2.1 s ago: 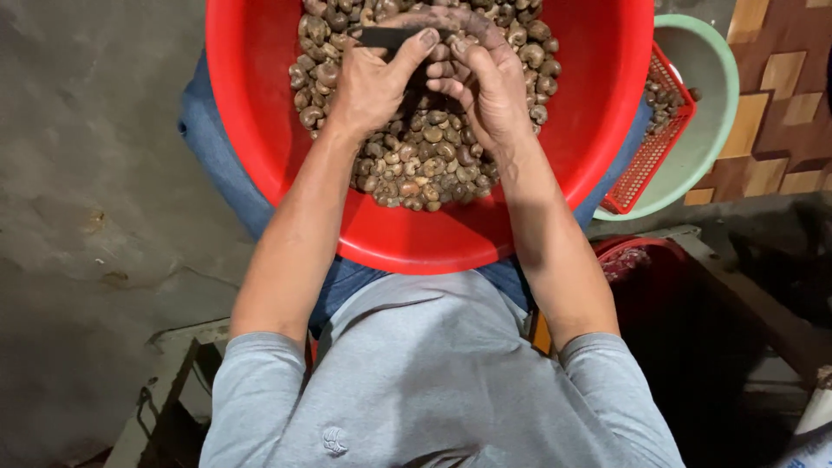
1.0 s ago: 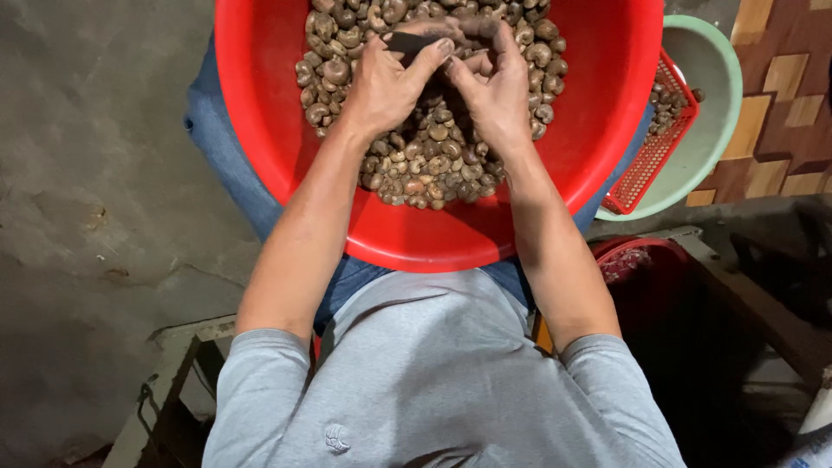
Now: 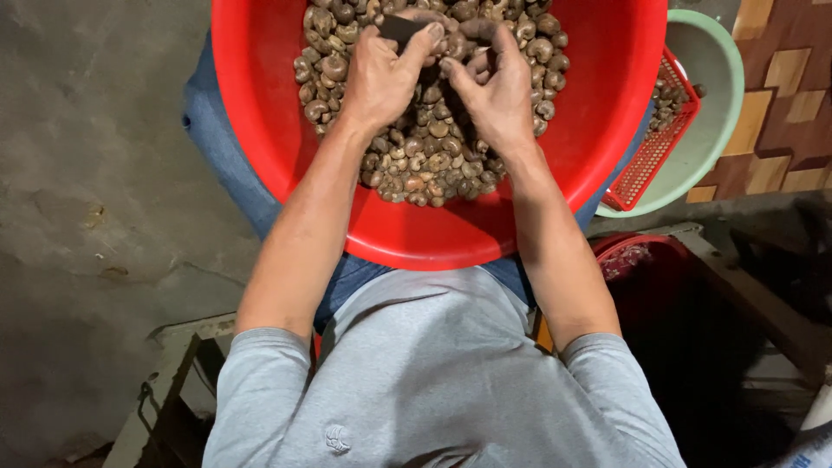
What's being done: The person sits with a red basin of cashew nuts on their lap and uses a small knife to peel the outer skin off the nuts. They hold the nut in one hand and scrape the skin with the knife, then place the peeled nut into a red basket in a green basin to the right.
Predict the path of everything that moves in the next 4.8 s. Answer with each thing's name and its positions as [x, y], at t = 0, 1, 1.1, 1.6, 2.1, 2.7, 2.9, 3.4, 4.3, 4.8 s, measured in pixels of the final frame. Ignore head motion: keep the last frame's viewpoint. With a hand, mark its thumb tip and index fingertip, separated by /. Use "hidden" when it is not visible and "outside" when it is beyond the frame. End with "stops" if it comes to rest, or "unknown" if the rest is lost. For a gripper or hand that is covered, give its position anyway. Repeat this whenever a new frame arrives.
brown cashew nut: hidden hidden hidden hidden [448, 33] [448, 27] [453, 34] [453, 37] [450, 42] [483, 31]
left hand: [435, 31]/[445, 22] [433, 13]/[425, 8] [428, 14]/[425, 47] [433, 20]/[419, 38] [435, 21]/[436, 6] [433, 20]/[398, 71] [436, 21]/[436, 45] [439, 22]/[446, 28] [443, 29]/[455, 26] [432, 20]/[424, 48]
right hand: [449, 62]/[463, 31] [600, 68]/[611, 54] [545, 53]/[559, 32] [489, 57]/[495, 49] [442, 43]/[445, 22] [451, 36]/[459, 25] [444, 44]/[455, 24] [444, 45]/[461, 17] [442, 47]/[450, 30] [478, 29]/[486, 8]

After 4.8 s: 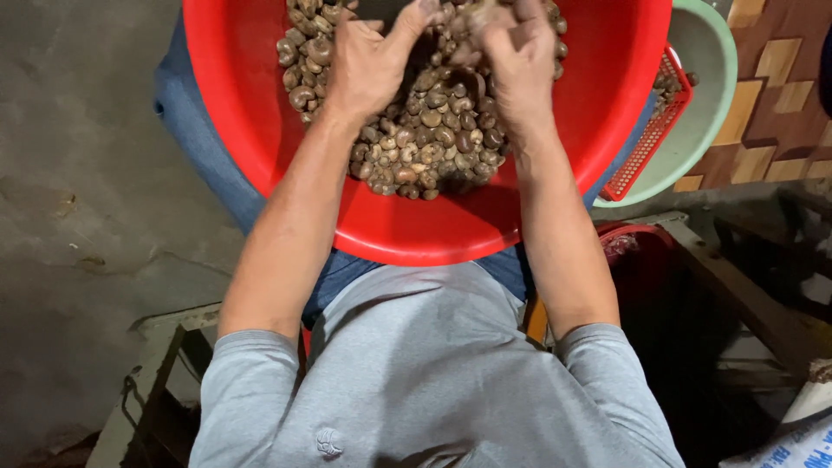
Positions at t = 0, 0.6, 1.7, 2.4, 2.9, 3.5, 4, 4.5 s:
small dark-bladed knife: [381, 9] [407, 16] [410, 28] [383, 13] [381, 12] [374, 12] [381, 13] [388, 18]
brown cashew nut: hidden hidden hidden [462, 11] [461, 21] [456, 20] [457, 22] [459, 28]
left hand: [428, 5]/[419, 35] [429, 16]/[425, 14] [426, 27]/outside [434, 13]/[411, 47] [433, 13]/[431, 44] [425, 8]/[439, 14] [430, 13]/[431, 49] [436, 15]/[423, 47]
right hand: [477, 16]/outside [729, 109]/[741, 102] [513, 24]/outside [464, 28]/outside [455, 37]/outside [454, 38]/outside [451, 38]/[465, 8] [448, 44]/[467, 27]

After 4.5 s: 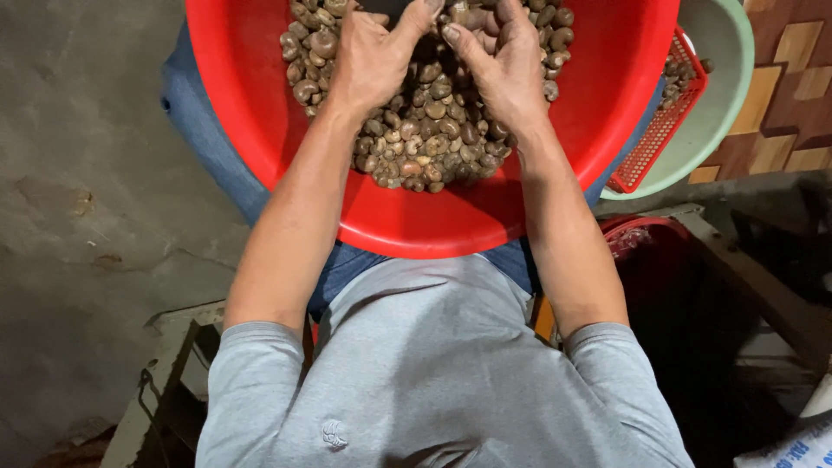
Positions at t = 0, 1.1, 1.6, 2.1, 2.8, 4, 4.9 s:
small dark-bladed knife: [385, 5] hidden hidden hidden outside [406, 4] [393, 3]
brown cashew nut: [458, 14] hidden [709, 46] hidden hidden hidden hidden

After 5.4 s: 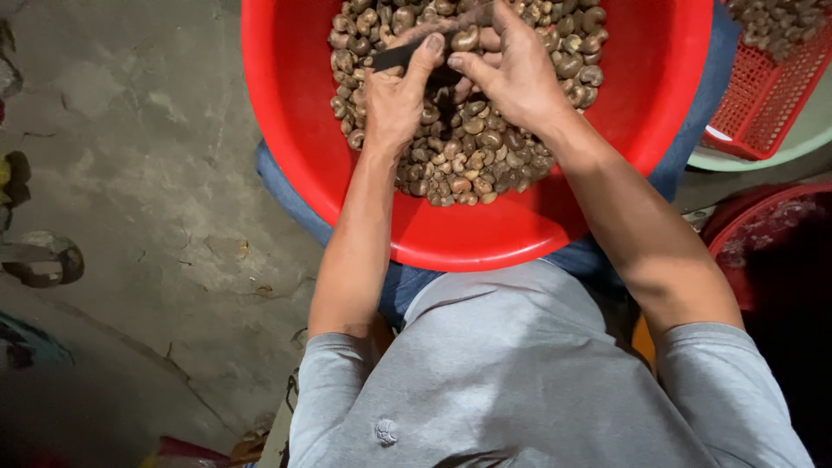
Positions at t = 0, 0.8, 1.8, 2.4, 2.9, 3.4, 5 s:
small dark-bladed knife: [397, 56] [377, 49] [390, 49] [376, 48] [381, 50] [389, 47] [367, 49]
brown cashew nut: [464, 40] outside hidden hidden hidden hidden hidden
left hand: [436, 44]/[444, 33] [411, 32]/[410, 23] [419, 32]/[413, 19] [412, 32]/[423, 50] [422, 37]/[429, 18] [423, 31]/[429, 17] [402, 31]/[411, 17]
right hand: [450, 57]/[461, 30] [496, 7]/[529, 9] [509, 48]/[517, 1] [448, 34]/outside [447, 47]/[455, 16] [455, 50]/[455, 15] outside

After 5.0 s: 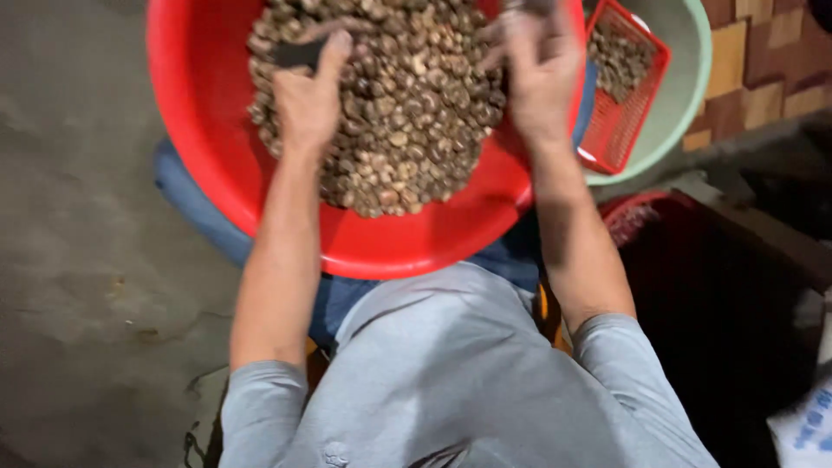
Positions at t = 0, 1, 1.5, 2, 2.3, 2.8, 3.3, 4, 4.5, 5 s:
small dark-bladed knife: [300, 53] hidden hidden hidden [312, 60] [321, 62] [320, 60] [299, 52] [293, 53] [310, 46]
brown cashew nut: hidden hidden [399, 53] [376, 50] [375, 51] [379, 52] [380, 47] [670, 65] hidden hidden
left hand: [338, 40]/[346, 28] [346, 52]/[360, 73] unknown
right hand: [509, 16]/[512, 10] [449, 111]/[450, 88] [399, 61]/[402, 58] [382, 50]/[373, 40] [382, 49]/[375, 47] [381, 59]/[386, 50] [377, 57]/[383, 49] [651, 49]/[672, 34] unknown

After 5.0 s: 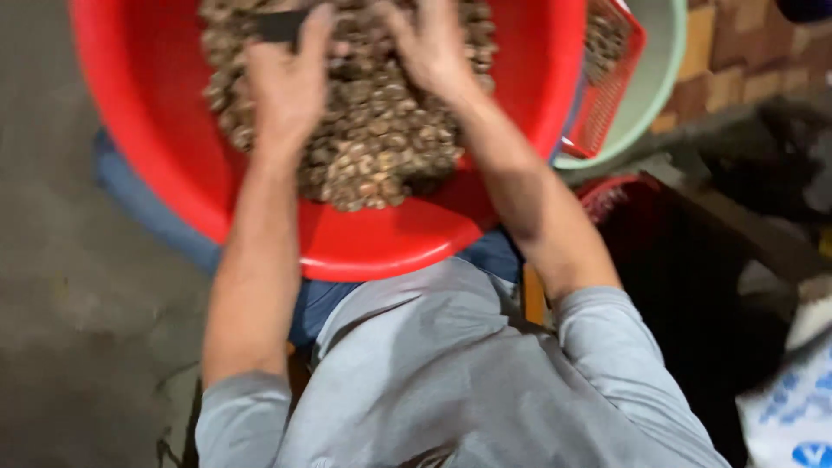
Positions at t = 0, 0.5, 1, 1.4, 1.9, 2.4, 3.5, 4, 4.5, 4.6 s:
small dark-bladed knife: [281, 26] [289, 38] [287, 38] [291, 43] [273, 42] [292, 40] hidden hidden [274, 49] [280, 46]
brown cashew nut: hidden [354, 20] [359, 20] [351, 28] [353, 31] [371, 22] hidden hidden hidden hidden
left hand: [322, 13]/[326, 17] [330, 19]/[336, 8] [332, 23]/[333, 12] [335, 27]/[338, 13] [321, 26]/[323, 11] [346, 28]/[348, 14] [304, 28]/[326, 47] [307, 20]/outside [315, 19]/[325, 38] [325, 21]/[325, 55]

